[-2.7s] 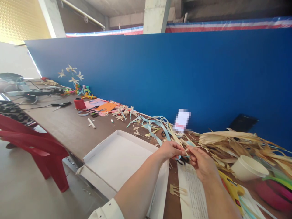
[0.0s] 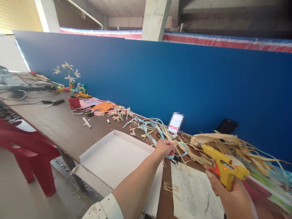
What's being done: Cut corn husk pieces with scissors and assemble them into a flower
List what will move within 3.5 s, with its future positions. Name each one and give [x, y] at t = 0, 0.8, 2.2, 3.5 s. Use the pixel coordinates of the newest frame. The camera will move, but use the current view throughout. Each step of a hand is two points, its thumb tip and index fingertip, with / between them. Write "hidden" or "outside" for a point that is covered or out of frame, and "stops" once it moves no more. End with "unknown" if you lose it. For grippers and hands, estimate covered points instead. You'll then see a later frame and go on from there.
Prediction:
yellow hot glue gun: [224, 165] [200, 166] stops
right hand: [208, 172]/[210, 166] [191, 168]/[192, 174] [193, 168]/[194, 176] [194, 167]/[197, 180]

